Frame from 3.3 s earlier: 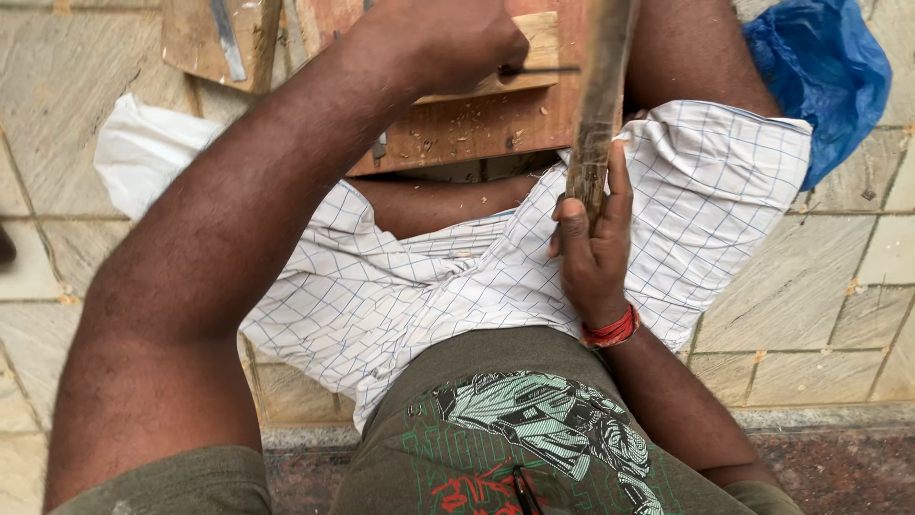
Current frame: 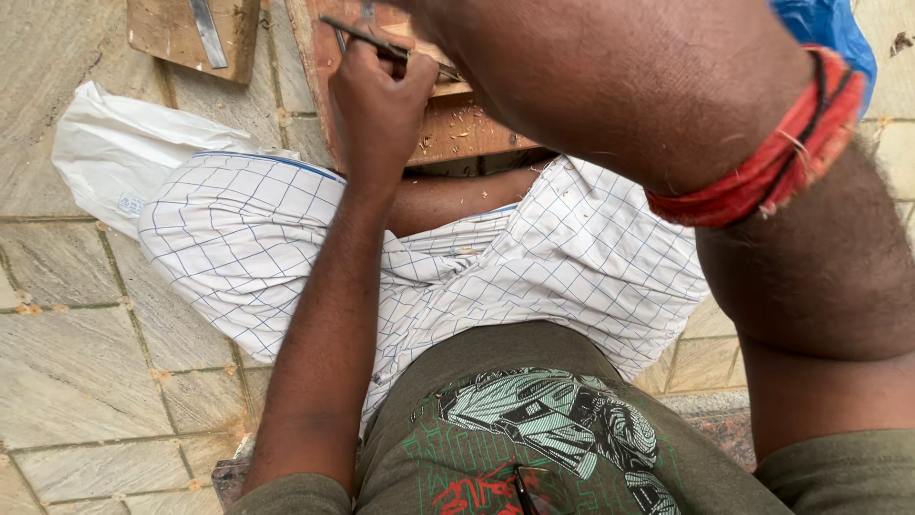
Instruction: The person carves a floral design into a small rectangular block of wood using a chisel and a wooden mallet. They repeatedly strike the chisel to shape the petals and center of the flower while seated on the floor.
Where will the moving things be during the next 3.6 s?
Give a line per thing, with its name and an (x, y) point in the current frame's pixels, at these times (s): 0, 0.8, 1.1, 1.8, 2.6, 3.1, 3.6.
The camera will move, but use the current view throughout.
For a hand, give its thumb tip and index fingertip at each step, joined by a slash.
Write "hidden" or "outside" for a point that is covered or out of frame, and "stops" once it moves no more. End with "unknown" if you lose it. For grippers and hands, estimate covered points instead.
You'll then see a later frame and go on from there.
flat wooden mallet: hidden (671, 47) (636, 47) (599, 60) (482, 43) (345, 22) (635, 67)
thin dark metal chisel: (386, 47) (439, 119) (322, 55) (381, 55) (393, 36) (375, 69) (386, 93)
left hand: (414, 60)/(403, 61) (469, 127)/(461, 112) (356, 66)/(344, 51) (409, 50)/(402, 46) (410, 34)/(397, 33) (412, 62)/(403, 66) (418, 88)/(400, 74)

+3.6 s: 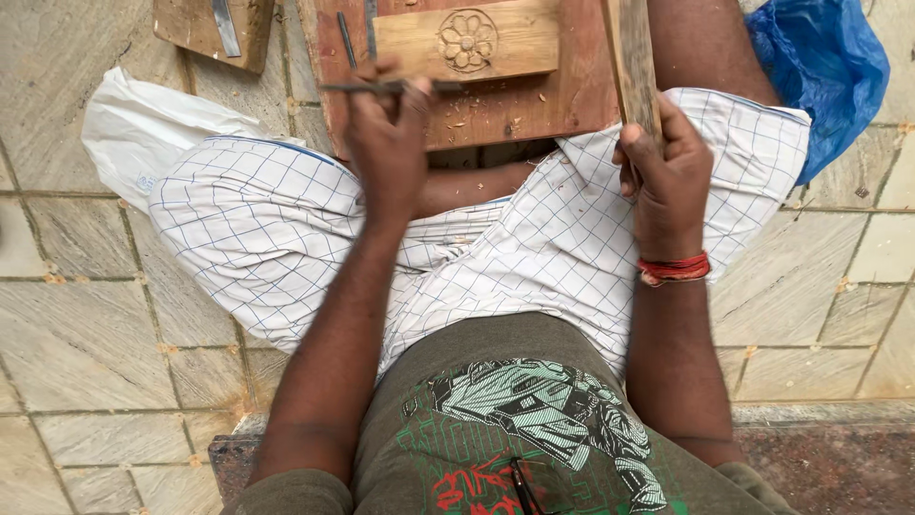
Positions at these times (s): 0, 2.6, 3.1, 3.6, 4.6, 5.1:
flat wooden mallet: (633, 64) hidden hidden hidden (604, 31) (593, 38)
thin dark metal chisel: (389, 87) (431, 35) (416, 34) (402, 54) (392, 115) (467, 124)
left hand: (420, 83)/(403, 70) (425, 21)/(412, 60) (424, 30)/(406, 25) (430, 58)/(414, 58) (422, 109)/(409, 101) (481, 123)/(480, 129)

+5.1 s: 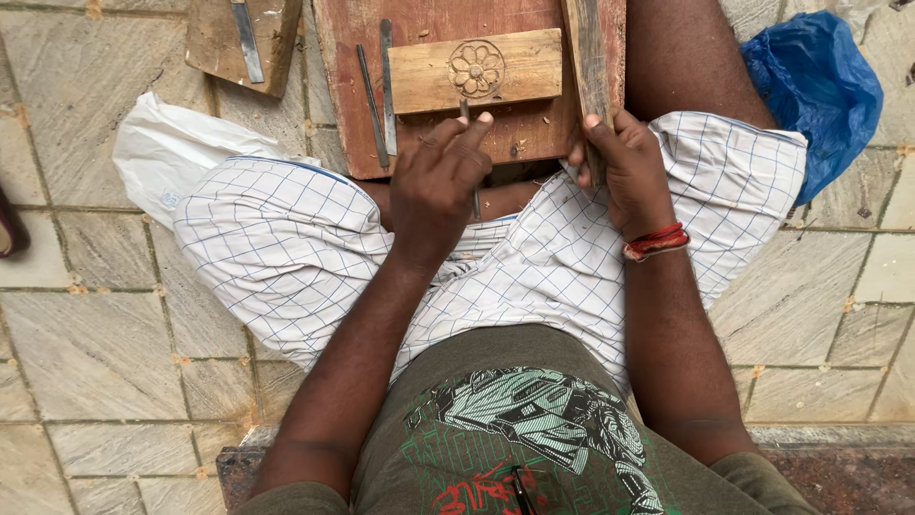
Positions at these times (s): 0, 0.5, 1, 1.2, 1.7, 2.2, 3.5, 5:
flat wooden mallet: (589, 74) (433, 244) (440, 244) (443, 254) (458, 244) (465, 285) (476, 248) (568, 43)
thin dark metal chisel: (469, 154) (463, 126) (466, 120) (467, 114) (464, 134) (454, 137) hidden (347, 99)
left hand: (482, 153)/(481, 160) (508, 173)/(474, 162) (484, 145)/(472, 155) (500, 160)/(473, 156) (481, 161)/(474, 164) (462, 154)/(457, 159) (446, 136)/(447, 129) (375, 128)/(352, 126)
right hand: (588, 115)/(578, 116) (513, 239)/(523, 219) (509, 211)/(532, 209) (504, 216)/(534, 212) (514, 197)/(548, 209) (504, 216)/(540, 223) (528, 199)/(555, 204) (587, 138)/(592, 111)

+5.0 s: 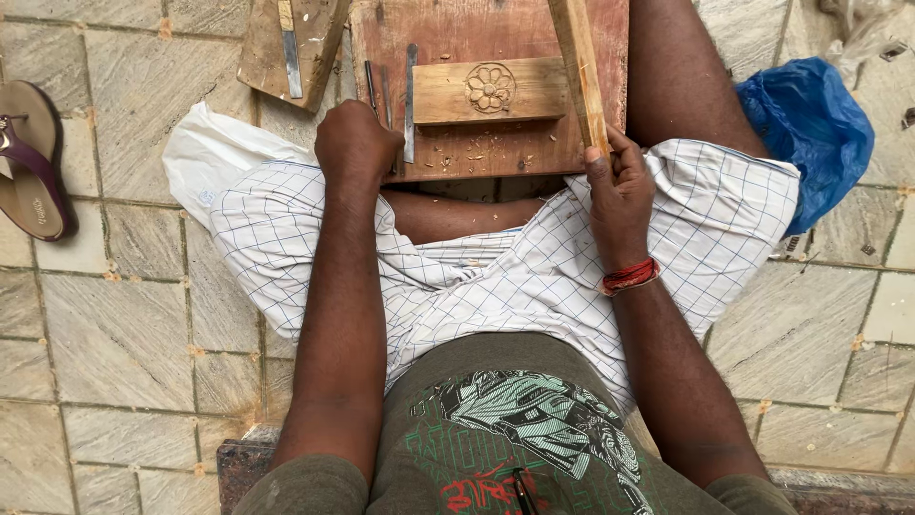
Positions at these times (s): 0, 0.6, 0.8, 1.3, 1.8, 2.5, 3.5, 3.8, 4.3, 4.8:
flat wooden mallet: (578, 64) (581, 109) (582, 108) (540, 63) (521, 64) (612, 104) (565, 89) (596, 102) (592, 103) (573, 91)
thin dark metal chisel: (373, 103) (365, 81) stops
thin dark metal chisel: (387, 97) (455, 60) (465, 65) (464, 64) (465, 66) (461, 67) (474, 63) (468, 73) (474, 76) (480, 77)
left hand: (397, 138)/(376, 135) (462, 80)/(451, 61) (469, 82)/(461, 57) (473, 87)/(469, 47) (472, 86)/(466, 69) (462, 80)/(463, 70) (479, 84)/(469, 70) (473, 98)/(471, 78) (477, 91)/(475, 77) (482, 96)/(477, 81)
right hand: (592, 151)/(599, 128) (591, 177)/(596, 133) (596, 178)/(608, 133) (543, 119)/(544, 72) (532, 124)/(534, 71) (600, 169)/(644, 114) (566, 151)/(592, 94) (587, 162)/(630, 105) (589, 166)/(632, 107) (570, 155)/(585, 104)

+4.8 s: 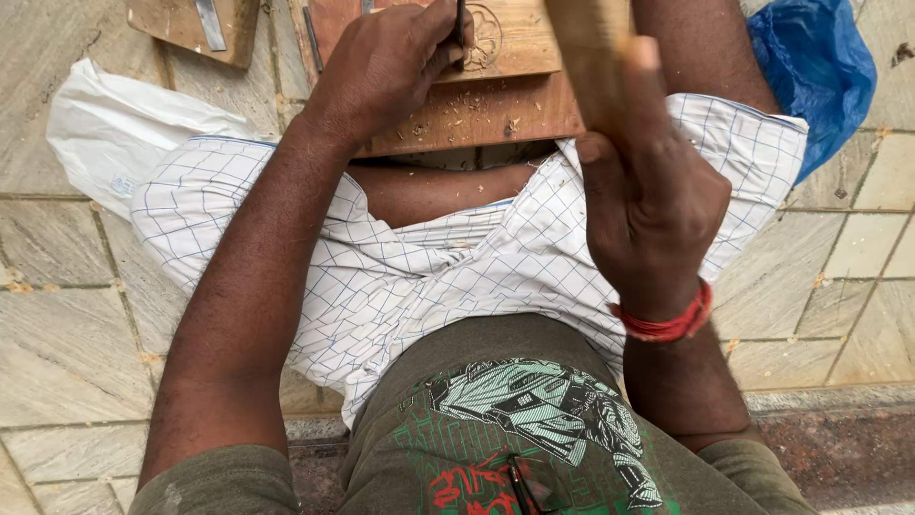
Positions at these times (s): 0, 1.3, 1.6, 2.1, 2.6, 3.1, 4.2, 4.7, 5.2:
flat wooden mallet: (593, 57) (607, 75) (549, 54) (593, 76) (547, 49) (640, 66) (627, 65) (622, 68) (591, 62)
thin dark metal chisel: (459, 29) (464, 33) (442, 17) (439, 17) (477, 16) (439, 29) (378, 25) (382, 27) (390, 49)
left hand: (458, 50)/(451, 32) (450, 57)/(452, 26) (454, 46)/(442, 29) (448, 42)/(443, 17) (444, 43)/(453, 27) (446, 54)/(439, 36) (410, 26)/(402, 18) (414, 29)/(405, 26) (412, 39)/(416, 17)
right hand: (583, 137)/(613, 77) (592, 168)/(652, 103) (560, 159)/(608, 101) (587, 164)/(647, 104) (556, 129)/(591, 63) (616, 127)/(678, 66) (603, 151)/(669, 92) (608, 153)/(673, 90) (588, 156)/(660, 85)

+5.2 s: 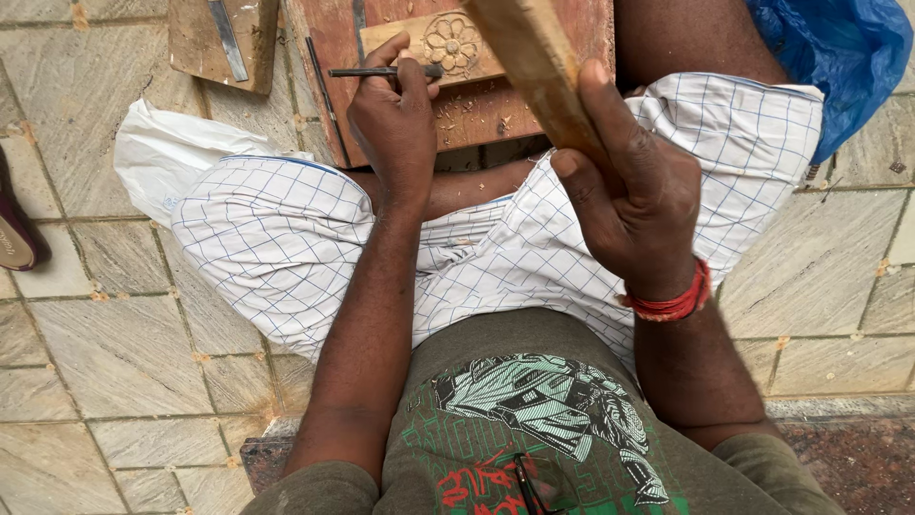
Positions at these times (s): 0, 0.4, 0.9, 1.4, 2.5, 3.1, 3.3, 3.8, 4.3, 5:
flat wooden mallet: (535, 64) (381, 40) (557, 29) (635, 65) (552, 66) (454, 42) (612, 62) (651, 81) (559, 61) (612, 74)
thin dark metal chisel: (385, 72) (392, 50) (401, 22) (363, 66) (394, 71) (402, 54) (405, 48) (428, 33) (442, 33) (415, 37)
left hand: (403, 61)/(407, 40) (424, 64)/(417, 37) (424, 22)/(404, 37) (406, 52)/(399, 40) (418, 59)/(434, 50) (459, 71)/(445, 57) (442, 61)/(422, 60) (435, 51)/(431, 40) (440, 57)/(439, 52) (424, 53)/(427, 33)
right hand: (551, 154)/(598, 78) (507, 104)/(455, 51) (576, 92)/(595, 14) (634, 116)/(669, 56) (573, 150)/(612, 81) (522, 148)/(524, 99) (594, 140)/(633, 88) (632, 142)/(684, 84) (561, 134)/(573, 80) (613, 148)/(657, 90)

